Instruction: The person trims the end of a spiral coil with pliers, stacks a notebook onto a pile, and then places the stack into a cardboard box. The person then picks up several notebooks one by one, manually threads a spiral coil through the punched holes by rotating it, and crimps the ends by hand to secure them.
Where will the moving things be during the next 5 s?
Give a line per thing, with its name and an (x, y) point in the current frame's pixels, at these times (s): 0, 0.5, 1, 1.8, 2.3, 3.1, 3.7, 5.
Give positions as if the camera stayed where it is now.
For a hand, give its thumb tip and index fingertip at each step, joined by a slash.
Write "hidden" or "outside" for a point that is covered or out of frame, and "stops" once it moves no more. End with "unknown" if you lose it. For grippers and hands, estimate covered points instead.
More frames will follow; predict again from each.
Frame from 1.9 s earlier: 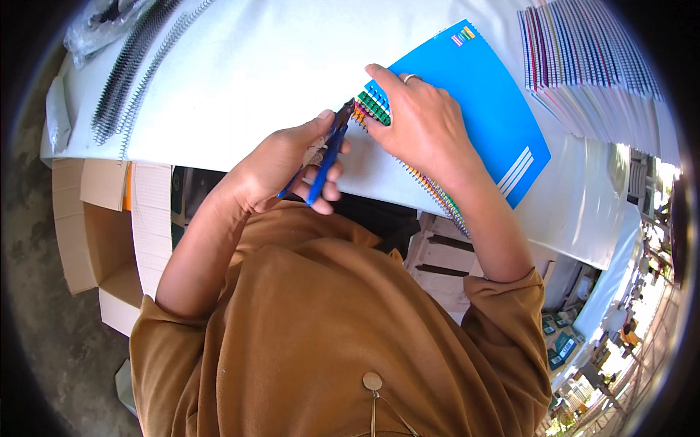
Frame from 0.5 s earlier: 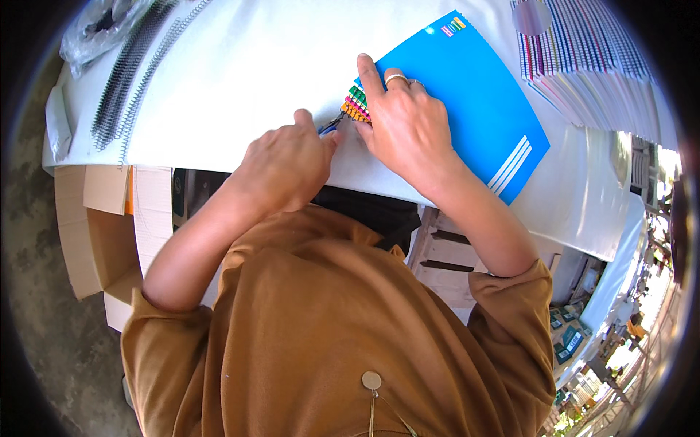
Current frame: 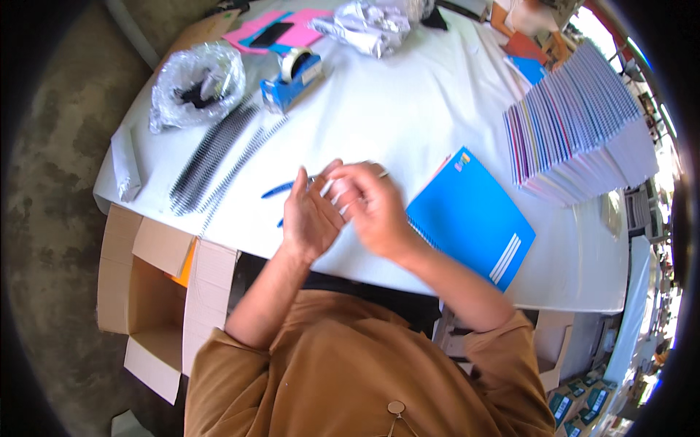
small stack of spiral-bound notebooks: (468, 222) (462, 219) (473, 231) (453, 233) (447, 246) (445, 205) (419, 221) (612, 94)
light blue spiral-bound notebook: (470, 219) (464, 216) (538, 231) (460, 232) (466, 248) (447, 235) (391, 241) hidden
left hand: (304, 170)/(334, 160) (172, 84)/(192, 66) (457, 354)/(493, 297) (432, 304)/(451, 274) (388, 205)/(388, 183) (406, 228)/(401, 194) (393, 252)/(395, 236) unknown
right hand: (333, 189)/(332, 172) (397, 223)/(427, 153) (529, 273)/(533, 268) (474, 195)/(479, 201) (485, 261)/(495, 230) (472, 263)/(504, 228) (442, 275)/(462, 246) unknown

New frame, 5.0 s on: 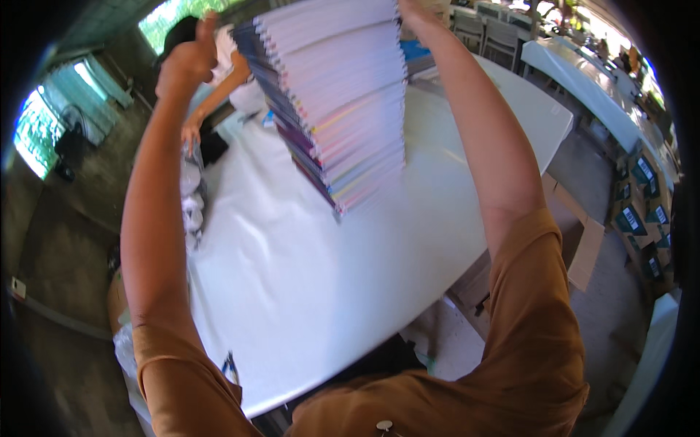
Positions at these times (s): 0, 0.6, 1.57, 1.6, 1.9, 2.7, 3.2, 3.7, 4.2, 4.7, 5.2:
small stack of spiral-bound notebooks: (323, 38) (340, 20) hidden hidden hidden hidden hidden hidden hidden hidden hidden
thick stack of unbound punched notebooks: outside outside outside outside outside (255, 436) outside outside outside outside outside
left hand: (219, 18)/(222, 60) (342, 230)/(334, 226) (146, 398)/(136, 404) (151, 413)/(144, 418) outside outside outside outside outside outside outside
right hand: outside (368, 209)/(383, 190) (371, 202)/(369, 193) (374, 200)/(372, 191) (330, 275)/(328, 255) (286, 355)/(277, 337) unknown

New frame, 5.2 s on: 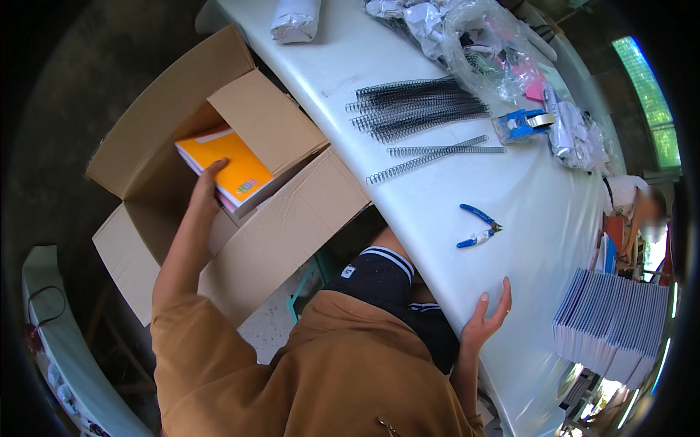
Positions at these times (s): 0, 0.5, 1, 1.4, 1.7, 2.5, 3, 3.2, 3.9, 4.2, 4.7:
thick stack of unbound punched notebooks: (230, 166) (341, 226) (448, 273) (504, 293) (516, 294) (514, 293) (504, 276) (517, 245) (520, 230) (544, 243) (553, 243)
light blue punched notebook with barcode cover: hidden hidden hidden (260, 173) (265, 178) (257, 173) (209, 166) (259, 135) (592, 213) (563, 248) (573, 244)
left hand: (224, 160)/(226, 159) (216, 248)/(171, 220) (402, 237)/(445, 255) (203, 152)/(196, 152) (257, 178)/(253, 188) (252, 173)/(258, 176) (181, 163)/(189, 161) (132, 154)/(159, 138) (550, 182)/(570, 165) (522, 198)/(546, 211) (281, 231)/(250, 185)
right hand: (486, 295)/(503, 280) (409, 177)/(338, 204) (519, 282)/(492, 257) (535, 332)/(522, 311) (537, 331)/(527, 316) (536, 329)/(526, 314) (529, 307)/(518, 298) (549, 267)/(535, 260) (570, 247)/(545, 223) (569, 249)/(551, 223) (586, 286)/(586, 269)

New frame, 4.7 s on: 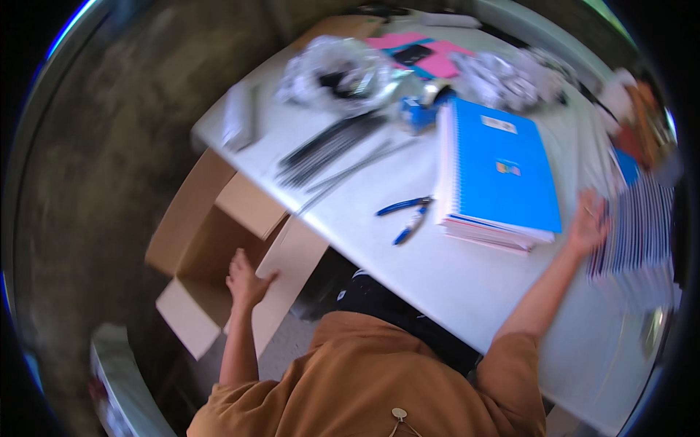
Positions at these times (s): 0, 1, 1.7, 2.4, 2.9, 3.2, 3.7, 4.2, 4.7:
blue-handled pliers: (408, 215) (408, 215) (408, 215) (408, 215) (408, 215) (408, 215) (408, 215) (408, 215) (378, 150)
open cardboard box: (224, 257) (211, 286) hidden outside (481, 429) (496, 432) (490, 434) (526, 431) (526, 431)
thick stack of unbound punched notebooks: (494, 180) (494, 180) (494, 180) (494, 180) (494, 180) (494, 180) (494, 180) (494, 179) (474, 139)
left hand: (274, 274)/(243, 247) (211, 280)/(192, 275) (306, 203)/(286, 126) (447, 297)/(461, 299) (394, 321)/(406, 307) (377, 305)/(394, 290) (430, 235)/(411, 193) (446, 238)/(448, 207) (417, 168)/(417, 149)
right hand: (601, 212)/(596, 195) (630, 335)/(644, 299) unknown

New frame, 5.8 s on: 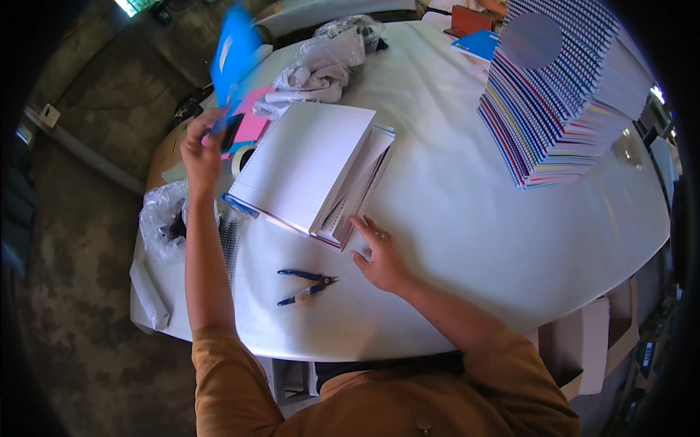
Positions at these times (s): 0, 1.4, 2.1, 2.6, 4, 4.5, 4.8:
light blue punched notebook with barcode cover: (234, 63) (278, 143) (293, 149) (340, 164) (371, 275) (364, 285) (381, 278)
left hand: (227, 133)/(225, 120) (267, 181)/(264, 169) (277, 198)/(278, 188) (277, 246)/(262, 205) (324, 302)/(307, 282) (324, 304)/(320, 294) (270, 275)/(260, 262)
right hand: (355, 253)/(355, 217) (399, 177)/(401, 154) (362, 45)/(341, 80) (440, 195)/(443, 151) (439, 287)/(440, 272) (433, 295)/(428, 277) (443, 289)/(437, 270)

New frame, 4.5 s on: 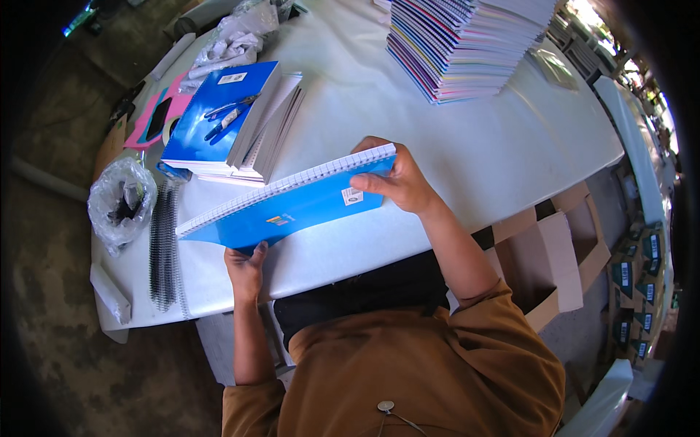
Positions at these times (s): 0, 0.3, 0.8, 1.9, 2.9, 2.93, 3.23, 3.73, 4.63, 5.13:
light blue punched notebook with barcode cover: (290, 204) (300, 201) (312, 194) (307, 205) (312, 225) (312, 226) (314, 218) (314, 222) (321, 221) (327, 212)
black spiral coil: hidden hidden (178, 254) (182, 211) (183, 224) (181, 225) (185, 219) (195, 208) (187, 217) (185, 213)
left hand: (263, 241)/(256, 231) (212, 231)/(201, 219) (179, 220)/(170, 227) (186, 206)/(194, 214) (195, 220)/(193, 201) (197, 222)/(195, 204) (200, 217)/(194, 200) (215, 217)/(191, 173) (230, 223)/(180, 196) (190, 210)/(196, 214)
right hand: (349, 186)/(343, 172) (360, 183)/(352, 168) (376, 181)/(370, 163) (376, 192)/(370, 170) (379, 203)/(370, 187) (378, 205)/(369, 188) (374, 207)/(364, 190) (374, 220)/(359, 198) (387, 222)/(378, 199) (396, 199)/(393, 185)

